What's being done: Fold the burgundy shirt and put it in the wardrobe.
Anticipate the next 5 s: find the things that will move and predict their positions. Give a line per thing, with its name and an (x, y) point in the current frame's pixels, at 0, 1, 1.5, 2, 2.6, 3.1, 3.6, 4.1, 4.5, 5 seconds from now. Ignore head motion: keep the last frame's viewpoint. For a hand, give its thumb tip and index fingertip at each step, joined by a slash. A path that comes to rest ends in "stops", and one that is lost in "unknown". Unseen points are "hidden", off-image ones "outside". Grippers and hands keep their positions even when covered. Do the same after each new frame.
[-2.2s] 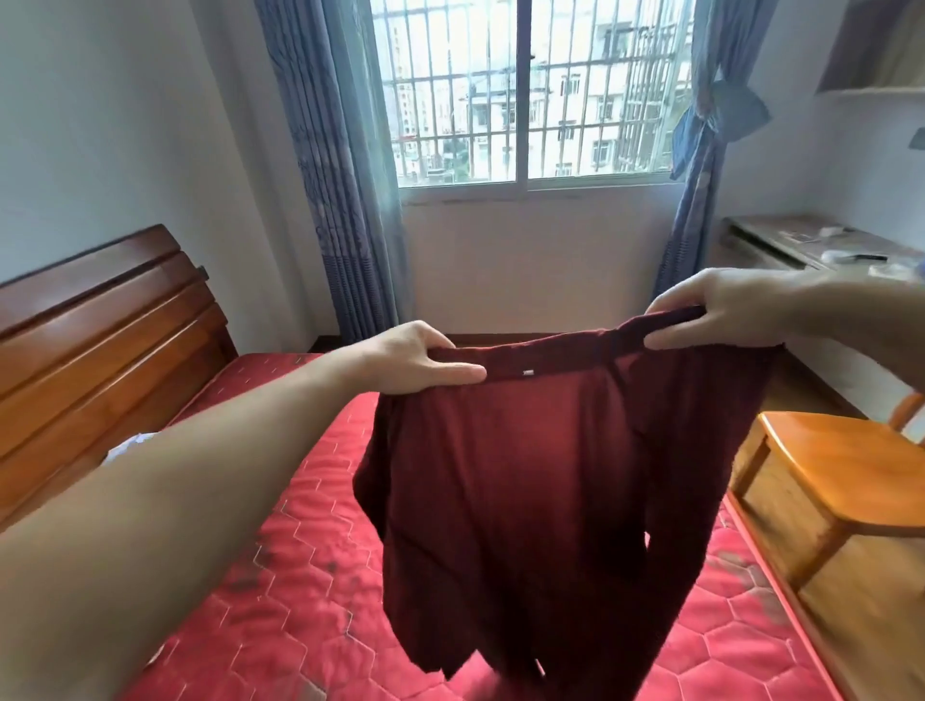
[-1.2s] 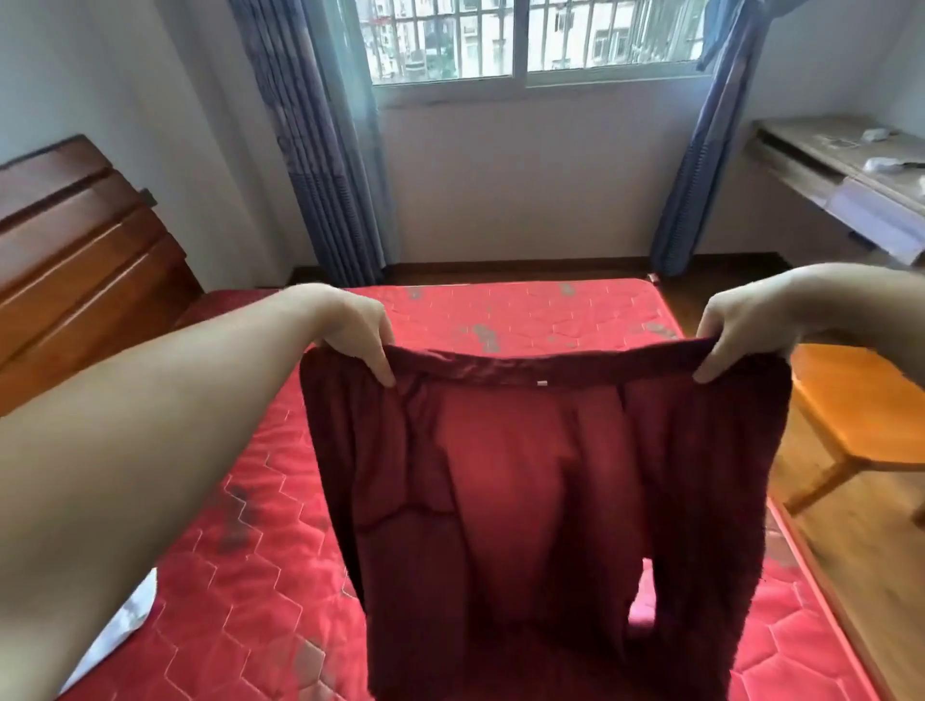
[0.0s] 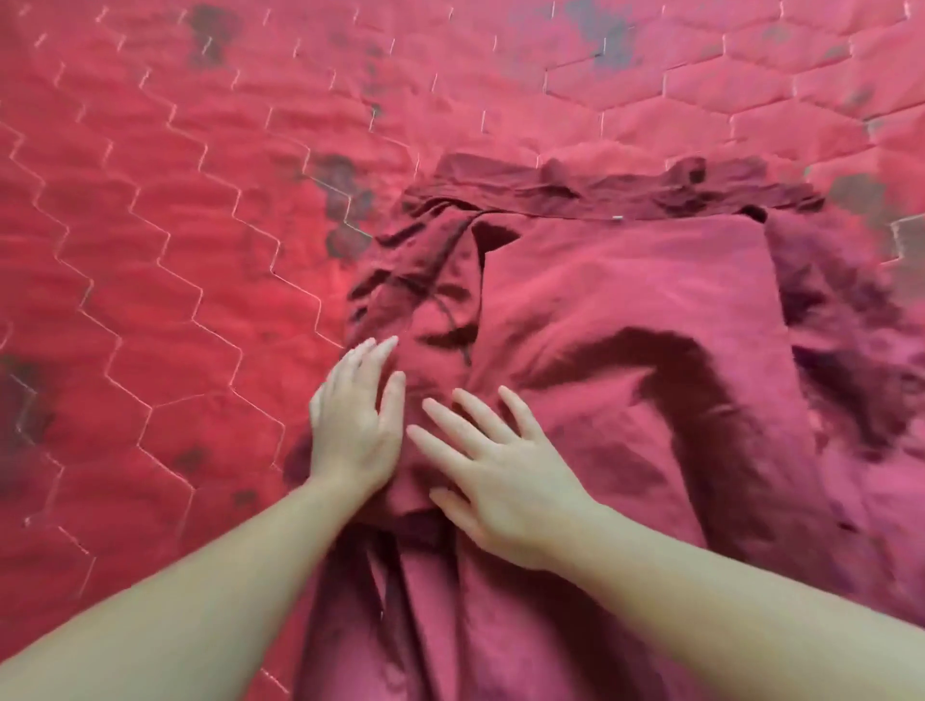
burgundy shirt: (614, 434) (580, 474) (591, 566) (741, 567) (807, 508) (865, 560) (864, 580) (882, 609) (915, 698) outside
left hand: (396, 373)/(394, 337) (415, 507)/(367, 482) (287, 509)/(301, 497) (646, 417)/(691, 353) (718, 666)/(704, 632) outside outside outside outside outside
right hand: (444, 491)/(430, 434) (501, 404)/(479, 393) outside/(300, 640) (579, 691)/(500, 662) (751, 691)/(795, 616) outside outside outside outside outside

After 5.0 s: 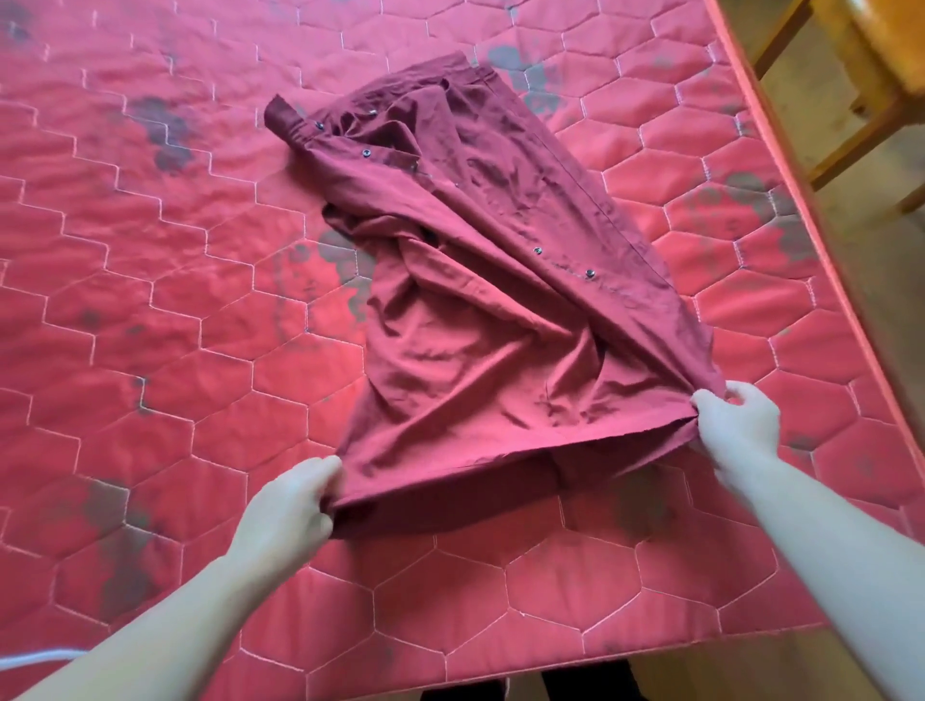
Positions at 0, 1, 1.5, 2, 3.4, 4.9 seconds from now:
burgundy shirt: (491, 311) outside outside hidden (427, 341) (428, 338)
right hand: (700, 398)/(699, 389) outside outside unknown

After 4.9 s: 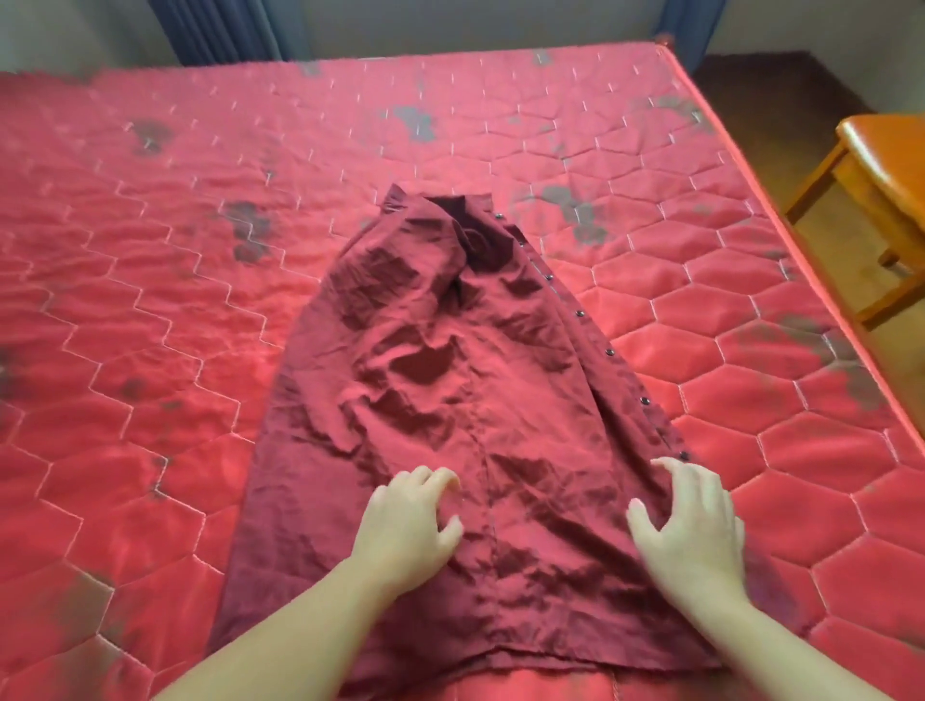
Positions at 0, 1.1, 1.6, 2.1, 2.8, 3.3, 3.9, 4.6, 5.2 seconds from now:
burgundy shirt: (470, 448) (446, 316) (451, 353) (461, 453) (459, 470) (436, 454) (421, 447) (450, 476) (457, 481)
left hand: (460, 517)/(458, 490) (442, 359)/(438, 322) (428, 340)/(427, 321) (386, 415)/(393, 421) (381, 477)/(384, 473) (384, 465)/(382, 481) (379, 464)/(369, 478) (326, 478)/(340, 487) (359, 498)/(344, 492)
right hand: (631, 511)/(650, 473) (448, 225)/(459, 206) (440, 233)/(433, 221) (460, 469)/(462, 452) (527, 449)/(541, 458) (388, 301)/(417, 295) (416, 452)/(453, 444) (413, 420)/(417, 375) (485, 426)/(526, 442)

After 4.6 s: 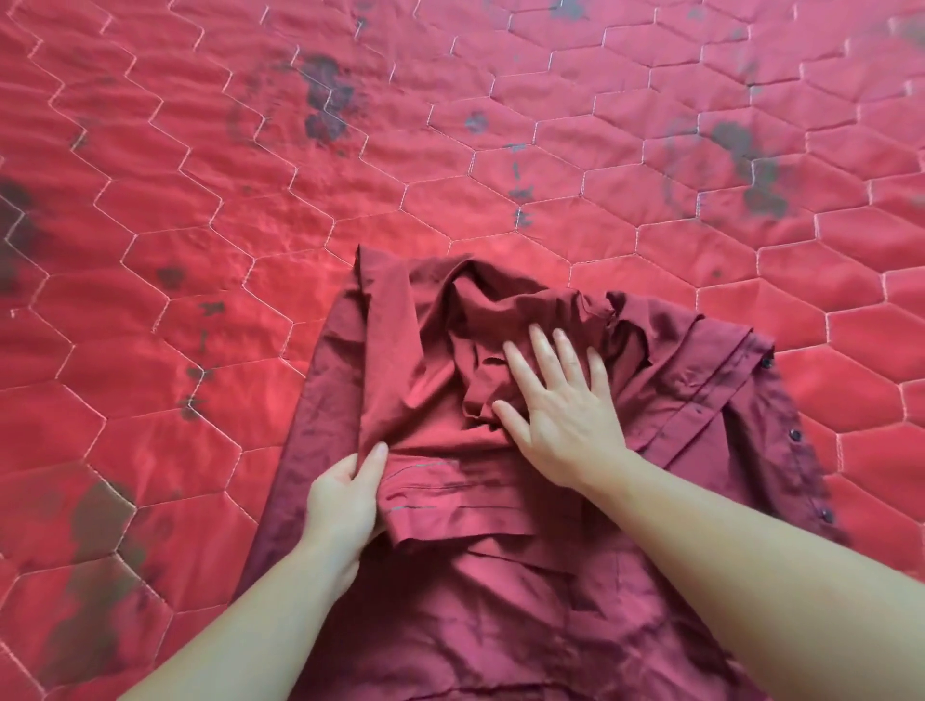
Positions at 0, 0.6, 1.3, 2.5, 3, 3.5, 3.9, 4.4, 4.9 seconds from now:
burgundy shirt: (535, 484) (542, 492) (546, 487) (477, 474) (439, 468) (431, 460) (429, 461) (428, 455) (438, 460)
left hand: (386, 446)/(400, 459) (421, 480)/(404, 467) (642, 588)/(645, 537) (489, 531)/(497, 492) (451, 528)/(460, 521) (398, 557)/(391, 547) (416, 553)/(372, 477) (356, 561)/(384, 557) (386, 526)/(336, 544)
right hand: (501, 402)/(512, 345) (593, 436)/(630, 462) (773, 585)/(874, 597) (634, 427)/(632, 461) (588, 237)/(600, 266) (495, 313)/(507, 264) (477, 320)/(489, 256) (444, 281)/(434, 260) (432, 336)/(448, 265)

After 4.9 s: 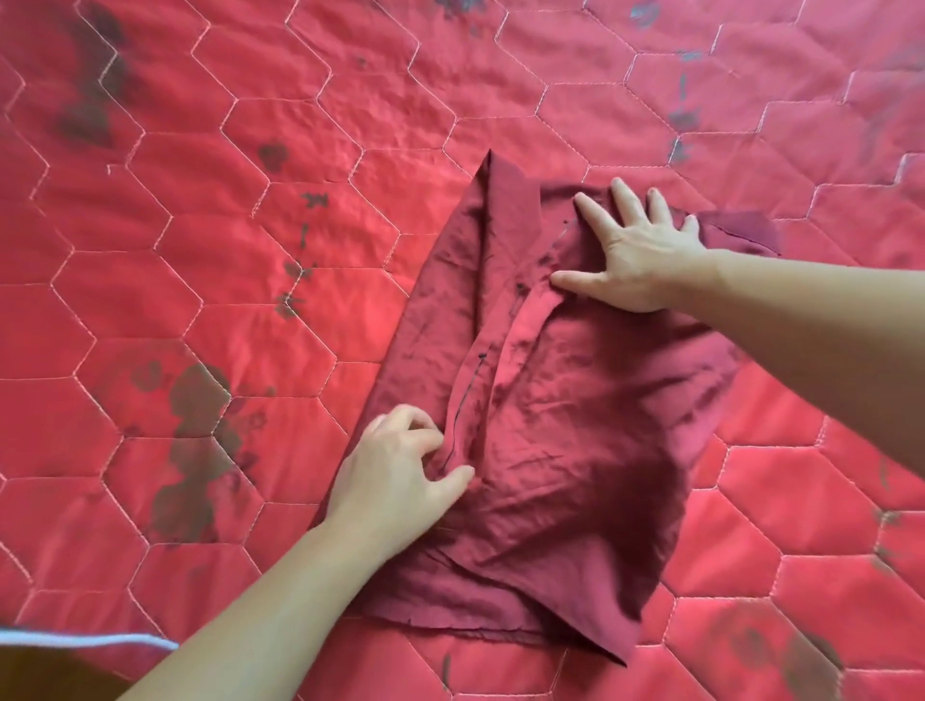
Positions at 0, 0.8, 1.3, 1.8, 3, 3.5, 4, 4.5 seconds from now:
burgundy shirt: (542, 412) (558, 401) (563, 419) (560, 428) (635, 442) (641, 446) (648, 459) (643, 448)
left hand: (484, 468)/(432, 475) (427, 476)/(444, 443) (448, 546)/(446, 540) (378, 464)/(332, 420) (628, 608)/(666, 504) (605, 550)/(621, 521) (591, 551)/(618, 516) (518, 559)/(504, 542)
right hand: (552, 275)/(580, 195) (546, 587)/(535, 529) (661, 671)/(628, 630) (490, 513)/(491, 430) (704, 259)/(712, 309) (672, 316)/(658, 266) (690, 336)/(719, 274) (618, 635)/(591, 550)

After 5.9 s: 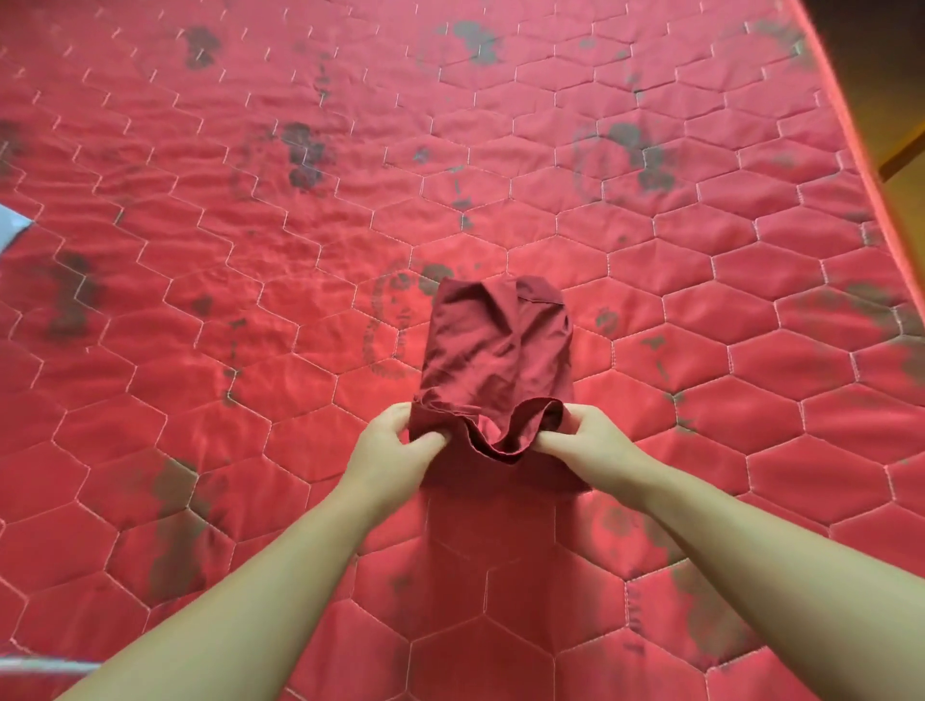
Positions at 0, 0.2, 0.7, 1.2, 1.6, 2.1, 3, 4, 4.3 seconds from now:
burgundy shirt: (496, 383) (498, 380) (491, 348) (505, 360) (506, 348) (500, 336) stops
left hand: (450, 434)/(454, 425) (447, 422)/(464, 404) (456, 350)/(488, 335) (468, 336)/(467, 336) (460, 300)/(460, 330) (447, 291)/(443, 321) (451, 276)/(463, 289) (528, 329)/(523, 296) (489, 317)/(477, 291)
right hand: (518, 440)/(513, 440) (516, 439)/(507, 415) (519, 374)/(507, 371) (518, 318)/(519, 309) (550, 308)/(554, 320) (546, 268)/(570, 297) (520, 249)/(545, 276) (548, 257)/(563, 259) (518, 323)/(522, 297)

